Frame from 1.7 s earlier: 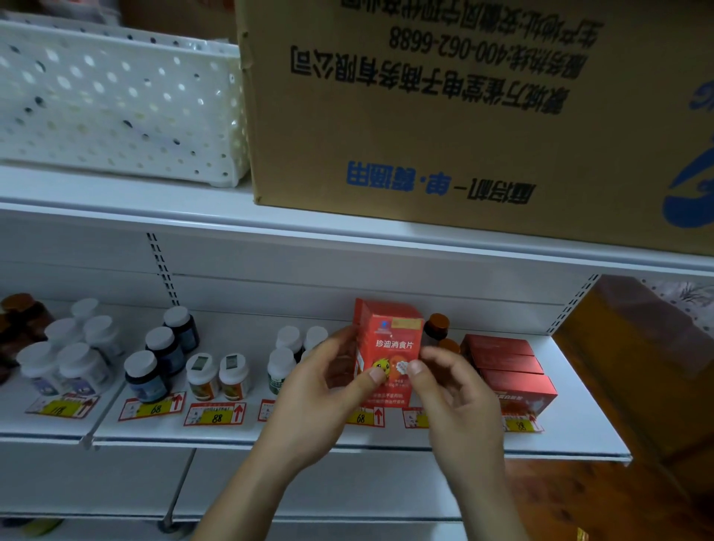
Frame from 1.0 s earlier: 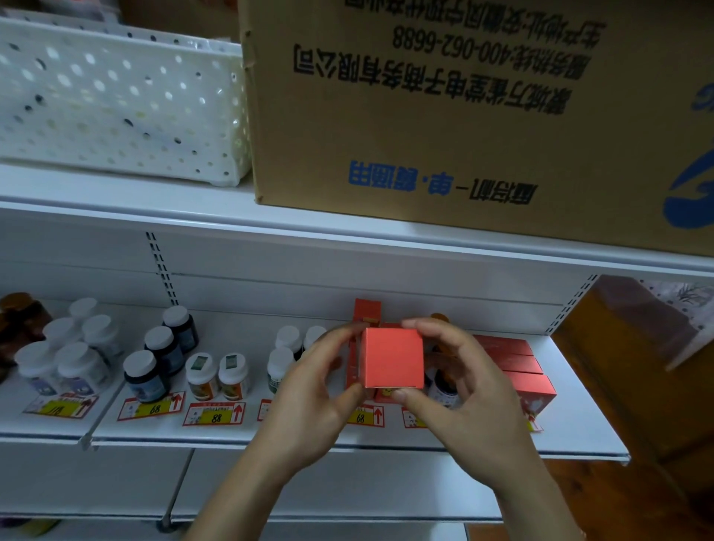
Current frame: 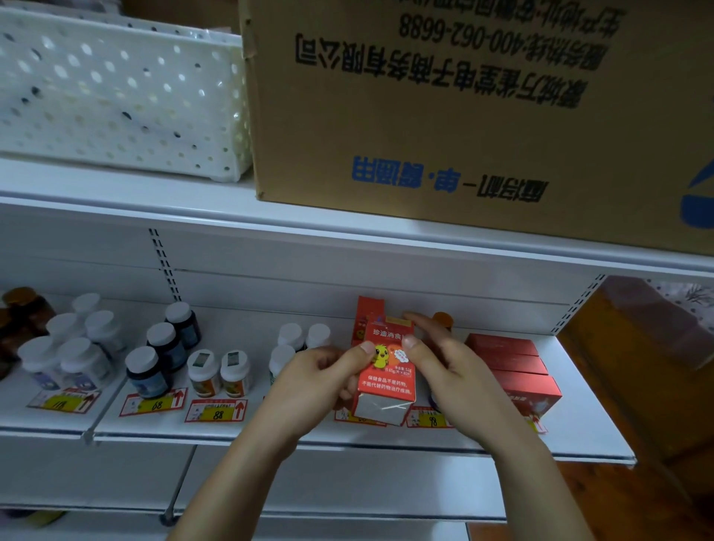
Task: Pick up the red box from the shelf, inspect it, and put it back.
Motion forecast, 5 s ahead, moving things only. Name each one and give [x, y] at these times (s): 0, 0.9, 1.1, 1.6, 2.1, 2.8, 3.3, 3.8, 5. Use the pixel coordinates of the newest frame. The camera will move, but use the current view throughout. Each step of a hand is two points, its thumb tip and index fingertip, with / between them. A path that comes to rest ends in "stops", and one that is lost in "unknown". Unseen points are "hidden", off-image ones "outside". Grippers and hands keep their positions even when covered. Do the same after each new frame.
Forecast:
red medicine box: [386, 370] [387, 350] [386, 346] [375, 308] [386, 331] [394, 332] [400, 332] [400, 332] hidden
red medicine box: [370, 308] [370, 308] [370, 308] [370, 308] [370, 308] [370, 308] [369, 300] [379, 288] [408, 369]
left hand: [368, 343]/[359, 380] [373, 380]/[367, 331] [375, 369]/[366, 316] [372, 389]/[367, 372] [376, 374]/[370, 348] [379, 361]/[376, 336] [378, 359]/[376, 329] [375, 303]/[360, 286] [380, 364]/[383, 341]
right hand: [409, 335]/[400, 308] [399, 372]/[407, 348] [399, 368]/[401, 349] [381, 316]/[380, 297] [372, 334]/[367, 313] [383, 316]/[370, 300] [371, 311]/[374, 302] [394, 277]/[397, 297] [418, 392]/[417, 353]

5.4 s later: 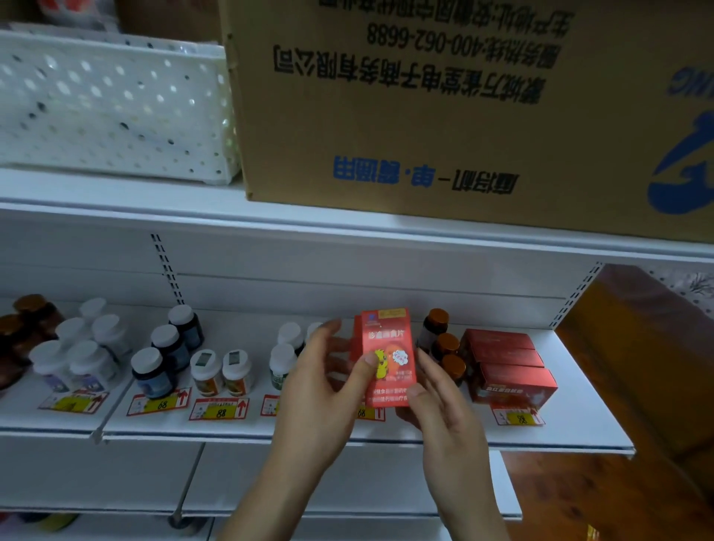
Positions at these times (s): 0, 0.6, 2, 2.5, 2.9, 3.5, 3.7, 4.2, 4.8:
red medicine box: [386, 358] [392, 352] [393, 341] [388, 327] [391, 330] [390, 328] [390, 330] [398, 338] [393, 340]
left hand: [373, 351]/[352, 320] [379, 357]/[369, 318] [384, 348]/[377, 320] [384, 344]/[373, 306] [377, 343]/[375, 312] [384, 337]/[380, 315] [387, 344]/[376, 312] [379, 378]/[377, 318] [373, 365]/[378, 308]
right hand: [406, 383]/[413, 346] [413, 382]/[405, 350] [407, 376]/[409, 343] [390, 373]/[421, 333] [400, 373]/[406, 340] [377, 387]/[408, 340] [372, 383]/[419, 335] [401, 365]/[418, 309] [396, 376]/[417, 306]

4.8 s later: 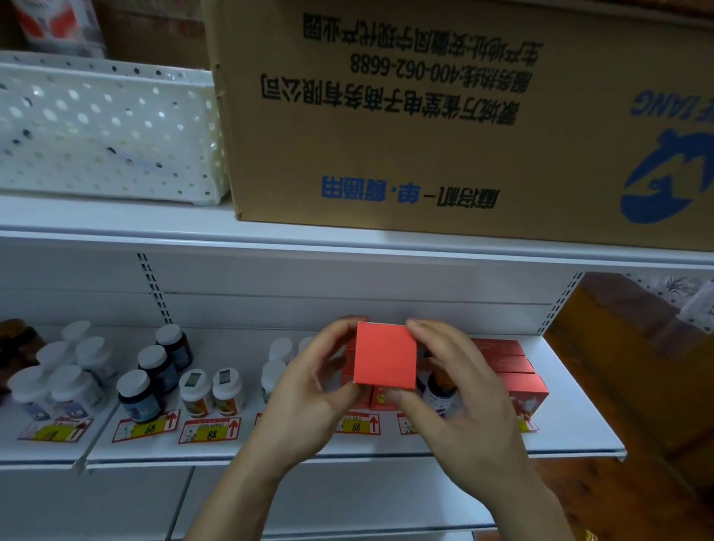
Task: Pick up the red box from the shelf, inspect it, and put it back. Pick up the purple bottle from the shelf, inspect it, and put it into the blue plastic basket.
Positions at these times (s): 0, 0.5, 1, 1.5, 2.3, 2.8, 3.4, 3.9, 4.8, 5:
red medicine box: [386, 356] [393, 366] [384, 376] [390, 369] [408, 359] [368, 301] [359, 321] stops
purple-label bottle with orange cap: [438, 393] [438, 393] [438, 393] [438, 393] [438, 393] [438, 393] [438, 393] [438, 393] [603, 405] [699, 408]
left hand: [367, 380]/[370, 323] [384, 354]/[377, 375] [367, 341]/[364, 389] [383, 380]/[377, 350] [393, 380]/[386, 332] [374, 374]/[364, 336] [367, 371]/[362, 343] [379, 372]/[370, 338] [425, 394]/[420, 368] [479, 402]/[450, 365]
right hand: [390, 391]/[408, 321] [410, 334]/[398, 327] [399, 328]/[390, 355] [402, 355]/[400, 320] [424, 381]/[417, 345] [380, 308]/[374, 283] [372, 321]/[361, 313] [404, 323]/[394, 306] [459, 369]/[459, 360] [495, 345]/[493, 342]

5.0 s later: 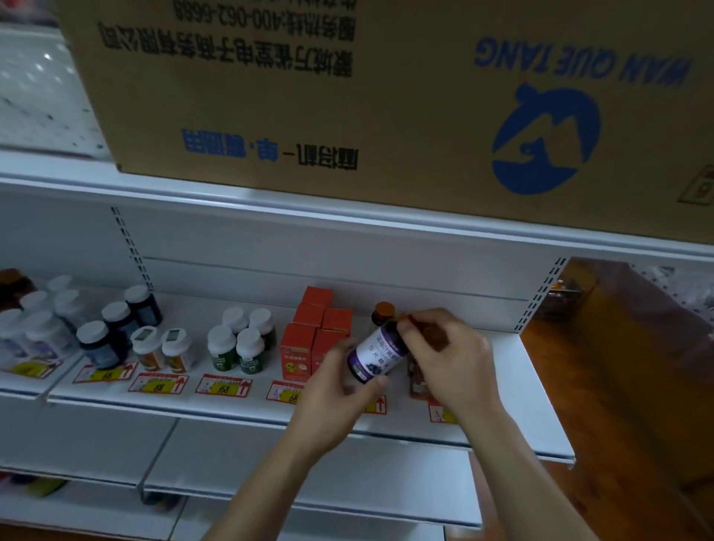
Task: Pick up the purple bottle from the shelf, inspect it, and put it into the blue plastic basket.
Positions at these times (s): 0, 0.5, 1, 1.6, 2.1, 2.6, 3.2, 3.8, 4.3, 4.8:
purple-label bottle with orange cap: [380, 350] [381, 351] [373, 340] [362, 330] [356, 325] [357, 321] [355, 314] [350, 319] [352, 333] [358, 335]
left hand: [383, 379]/[366, 341] [369, 384]/[346, 353] [346, 363]/[339, 339] [326, 351]/[329, 332] [322, 342]/[326, 326] [320, 336]/[327, 332] [324, 327]/[329, 327] [317, 323]/[335, 333] [328, 340]/[355, 343] [339, 352]/[323, 329]
right hand: [405, 324]/[406, 320] [425, 351]/[425, 323] [418, 345]/[424, 325] [410, 333]/[409, 311] [402, 331]/[404, 306] [400, 326]/[405, 296] [397, 312]/[402, 299] [363, 324]/[403, 291] [333, 343]/[380, 313] [404, 344]/[398, 337]

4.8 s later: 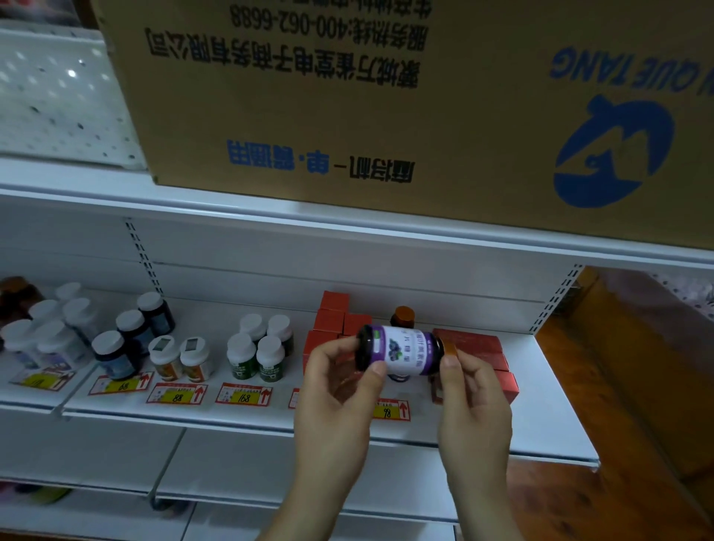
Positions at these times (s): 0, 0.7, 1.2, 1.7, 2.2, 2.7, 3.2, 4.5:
purple-label bottle with orange cap: [404, 350] [417, 363] [402, 379] [401, 377] [400, 378] [403, 384] stops
purple-label bottle with orange cap: [409, 338] [409, 338] [409, 338] [409, 338] [409, 338] [406, 328] [418, 306] hidden
left hand: [381, 366]/[364, 343] [393, 390]/[375, 332] [404, 406]/[387, 369] [394, 428]/[390, 396] [379, 429]/[383, 408] [376, 427]/[380, 409] [391, 357]/[389, 361] [394, 370]/[390, 349]
right hand: [447, 357]/[441, 351] [459, 362]/[458, 347] [421, 365]/[420, 345] [409, 374]/[404, 363] [405, 370]/[403, 361] [407, 337]/[412, 347] [431, 307]/[430, 298] [470, 361]/[478, 339]

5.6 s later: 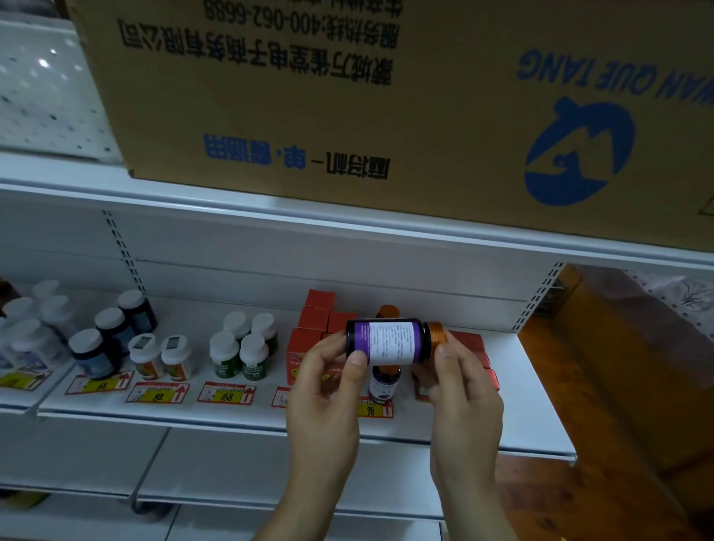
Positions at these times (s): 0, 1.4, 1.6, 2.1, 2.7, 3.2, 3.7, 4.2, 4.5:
purple-label bottle with orange cap: [394, 341] [397, 349] [401, 349] [392, 341] [399, 348] [393, 321] [383, 343] stops
left hand: [357, 354]/[357, 335] [362, 356]/[384, 359] [365, 356]/[387, 357] [377, 347]/[353, 325] [379, 361]/[360, 325] [379, 414]/[372, 381] [375, 430]/[361, 409] [370, 426]/[361, 408] [369, 424]/[363, 406]
right hand: [444, 350]/[439, 327] [383, 363]/[430, 332] [384, 353]/[430, 329] [436, 355]/[423, 351] [439, 336]/[437, 334] [404, 304]/[405, 300] [388, 336]/[386, 330] [390, 330]/[387, 334] [390, 307]/[392, 313]

